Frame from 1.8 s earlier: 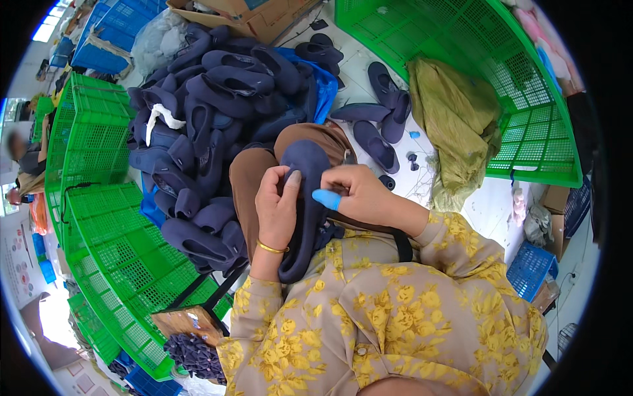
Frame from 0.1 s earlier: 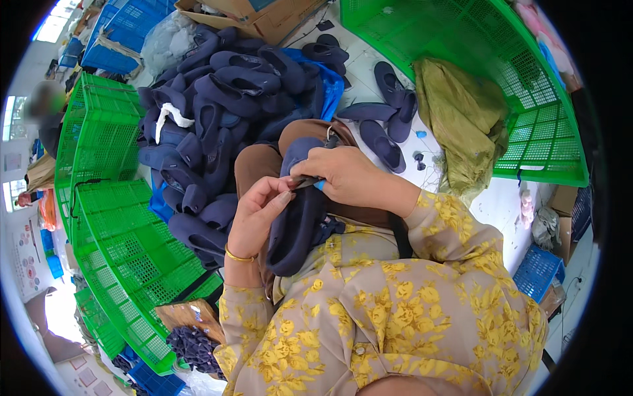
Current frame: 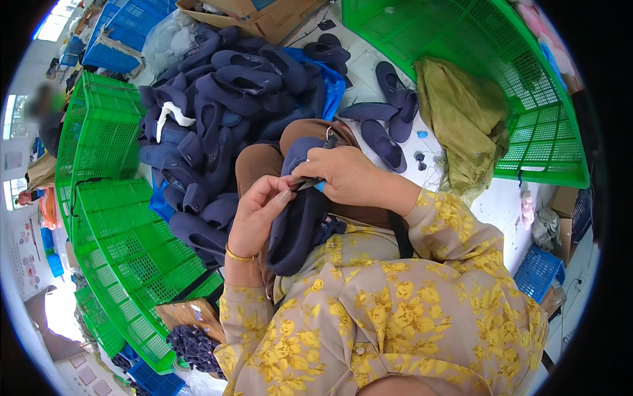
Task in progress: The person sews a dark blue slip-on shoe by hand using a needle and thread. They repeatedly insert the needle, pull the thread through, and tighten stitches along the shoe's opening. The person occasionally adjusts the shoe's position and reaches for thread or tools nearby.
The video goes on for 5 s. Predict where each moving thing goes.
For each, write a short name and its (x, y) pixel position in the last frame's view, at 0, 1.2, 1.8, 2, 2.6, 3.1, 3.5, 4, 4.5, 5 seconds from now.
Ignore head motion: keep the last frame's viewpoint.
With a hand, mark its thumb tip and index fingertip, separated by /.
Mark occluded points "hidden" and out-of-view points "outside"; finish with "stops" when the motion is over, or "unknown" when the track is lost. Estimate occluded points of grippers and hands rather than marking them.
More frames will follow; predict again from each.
dark blue slip-on shoe: (299, 210) (307, 197) (317, 194) (319, 194) (307, 198) (307, 187) (307, 187) (316, 197) stops
black thread snips: (311, 180) (499, 167) hidden hidden hidden (329, 189) (329, 192) (471, 161) (529, 148) (556, 155)
left hand: (285, 191)/(289, 188) (296, 178)/(280, 184) (317, 176)/(298, 175) (318, 175)/(302, 173) (295, 183)/(294, 187) (315, 203)/(316, 205) (308, 195)/(311, 198) (310, 188)/(306, 184) (303, 183)/(299, 182) (307, 176)/(309, 172)
right hand: (323, 179)/(302, 176) (499, 163)/(500, 161) (521, 175)/(520, 165) (518, 179)/(518, 173) (343, 207)/(340, 200) (346, 190)/(319, 184) (333, 198)/(323, 191) (401, 109)/(394, 113) (527, 135)/(527, 134) (554, 146)/(554, 144)

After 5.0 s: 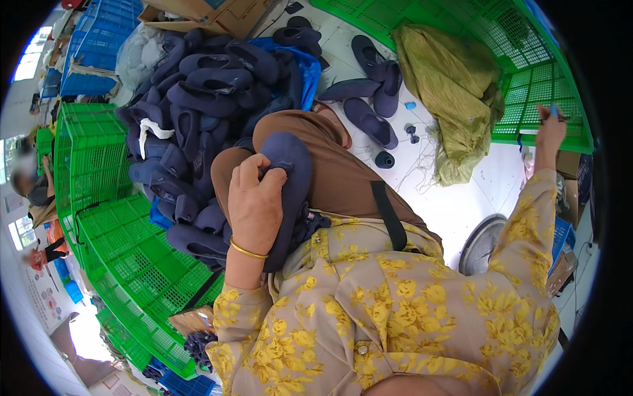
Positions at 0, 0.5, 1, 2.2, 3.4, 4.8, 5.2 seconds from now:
dark blue slip-on shoe: (290, 198) (285, 200) (286, 204) (167, 252) hidden hidden hidden
dark blue slip-on shoe: (371, 123) (371, 123) (371, 123) (371, 123) (371, 123) (375, 123) (356, 99)
black thread snips: (556, 117) (487, 120) (313, 151) hidden (311, 156) hidden (415, 84)
left hand: (279, 177)/(279, 174) (268, 177)/(268, 177) (273, 177)/(272, 178) (158, 274)/(156, 271) (230, 217)/(227, 214) (250, 175)/(244, 175) (246, 200)/(238, 200)
right hand: (553, 107)/(553, 105) (343, 163)/(344, 145) (310, 181)/(306, 172) (327, 153)/(327, 151) (303, 174)/(296, 163) (394, 132)/(391, 125) (393, 93)/(385, 83)

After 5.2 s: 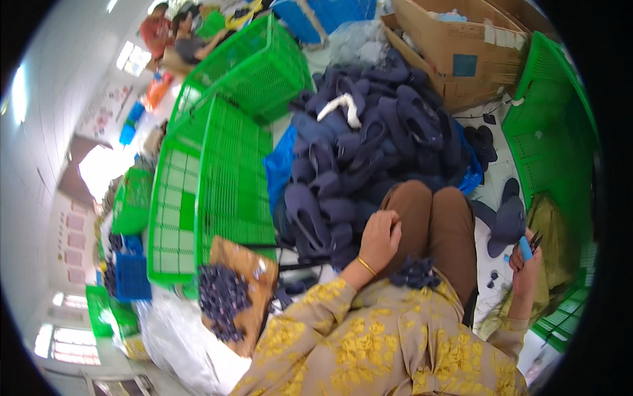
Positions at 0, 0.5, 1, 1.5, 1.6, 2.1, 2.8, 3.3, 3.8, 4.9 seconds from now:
dark blue slip-on shoe: (507, 226) (414, 241) (428, 229) (432, 229) (431, 229) (427, 227) (428, 229) (433, 232) stops
black thread snips: (534, 243) (508, 241) (477, 238) (475, 240) (474, 238) hidden hidden hidden hidden hidden
bunch of dark blue fabric bows: (415, 274) (415, 274) (421, 275) (383, 256) (363, 251) (209, 273) hidden hidden hidden hidden
left hand: (396, 226)/(394, 221) (343, 263)/(342, 258) (411, 287)/(424, 265) (385, 256)/(386, 247) (365, 248)/(367, 241) (207, 273)/(200, 266) (197, 297)/(203, 295) (204, 295)/(202, 295) (179, 291)/(177, 290) (403, 300)/(408, 303)
right hand: (521, 239)/(521, 229) (452, 226)/(450, 211) (464, 239)/(476, 219) (463, 239)/(476, 220) (463, 237)/(475, 218) (473, 231)/(482, 212) (476, 226)/(481, 212) (508, 223)/(510, 218) unknown

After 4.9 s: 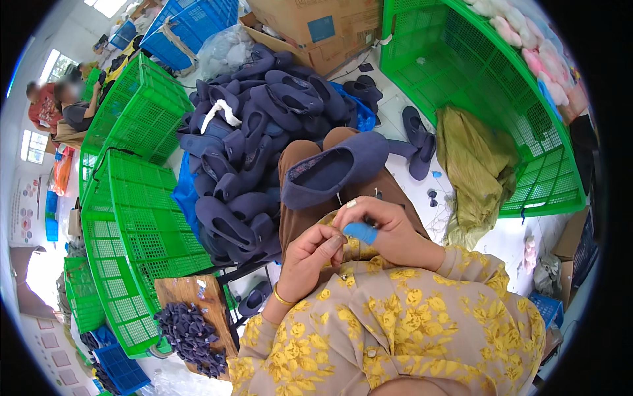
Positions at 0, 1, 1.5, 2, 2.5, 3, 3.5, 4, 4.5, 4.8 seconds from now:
dark blue slip-on shoe: (334, 170) (334, 167) (335, 208) (341, 214) (341, 208) stops
black thread snips: hidden hidden (394, 161) (391, 170) (414, 151) (421, 147) (361, 205) (373, 221) (374, 242) (375, 245)
dark blue bow with silver center: hidden hidden hidden hidden hidden (161, 316) (319, 206) (335, 222) (338, 241) (338, 243)
left hand: (334, 240)/(341, 241) (323, 199)/(323, 184) (328, 235)/(326, 231) (335, 197)/(329, 196) (180, 296)/(174, 299) (163, 317)/(164, 320) (297, 212)/(295, 206) (333, 226)/(333, 216) (333, 247)/(332, 234) (332, 249)/(332, 235)
right hand: (355, 221)/(352, 216) (485, 145)/(484, 136) (376, 166)/(375, 165) (377, 179)/(379, 178) (397, 154)/(398, 154) (405, 149)/(405, 149) (344, 220)/(340, 206) (365, 235)/(352, 217) (373, 245)/(355, 234) (379, 251)/(354, 237)

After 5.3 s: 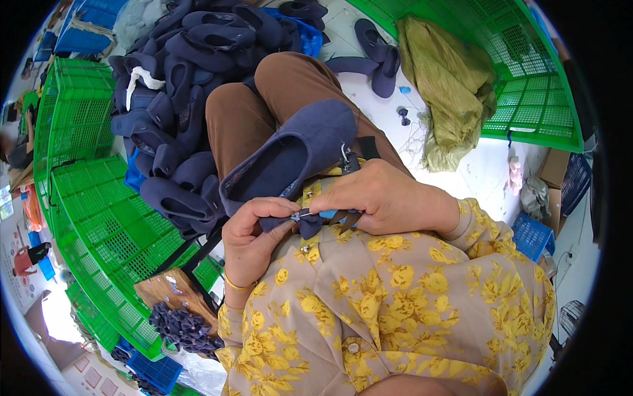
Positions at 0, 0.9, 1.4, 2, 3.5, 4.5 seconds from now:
dark blue slip-on shoe: (289, 156) (289, 156) (289, 156) (289, 156) hidden (302, 147)
dark blue bow with silver center: (296, 218) (303, 228) (306, 224) (307, 225) (312, 184) (289, 164)
left hand: (292, 225)/(288, 212) (302, 230)/(299, 219) (305, 229)/(301, 216) (306, 228)/(302, 215) (305, 187)/(304, 178) (280, 163)/(281, 168)
right hand: (347, 216)/(317, 211) (352, 212)/(316, 216) (351, 211)/(314, 217) (347, 212)/(315, 219) (323, 188)/(309, 181) unknown

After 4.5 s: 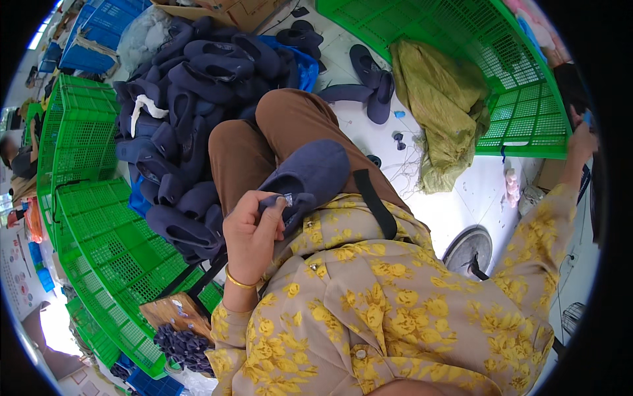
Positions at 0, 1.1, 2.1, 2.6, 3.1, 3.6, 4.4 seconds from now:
dark blue slip-on shoe: (300, 183) (280, 186) stops
black thread snips: hidden (336, 168) (326, 175) (321, 180) (347, 176) (335, 186) (330, 195)
dark blue bow with silver center: (288, 201) (302, 170) (304, 177) (301, 180) (297, 183) stops
left hand: (279, 200)/(280, 205) (287, 184)/(294, 181) (295, 174)/(295, 183) (295, 174)/(294, 183) (294, 184)/(297, 171) (292, 186)/(295, 173) (291, 189)/(292, 176)
right hand: (573, 106)/(574, 99) (317, 175)/(316, 175) (314, 181)/(318, 178) (313, 185)/(317, 179) (333, 181)/(333, 174) (323, 191)/(317, 183) (334, 201)/(316, 186)

